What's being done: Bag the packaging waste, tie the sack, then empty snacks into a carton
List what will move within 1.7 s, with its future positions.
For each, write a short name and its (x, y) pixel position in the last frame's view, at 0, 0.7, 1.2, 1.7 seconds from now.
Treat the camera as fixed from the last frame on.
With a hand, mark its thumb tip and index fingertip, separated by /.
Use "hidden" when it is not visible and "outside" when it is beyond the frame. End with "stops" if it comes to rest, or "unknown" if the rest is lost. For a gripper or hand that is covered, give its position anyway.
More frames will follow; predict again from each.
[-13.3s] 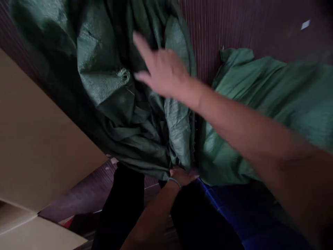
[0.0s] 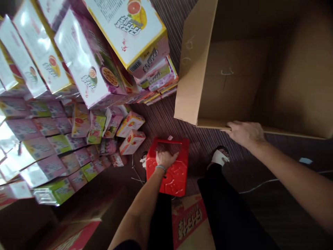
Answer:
large open cardboard carton: (250, 69) (279, 51) (239, 51) (254, 52)
red plastic stool: (168, 168) (188, 163) stops
left hand: (178, 152)/(168, 156) (169, 236)/(159, 211) unknown
right hand: (223, 129)/(227, 128) (218, 119)/(213, 123) (214, 117)/(210, 119) (215, 126)/(210, 127)

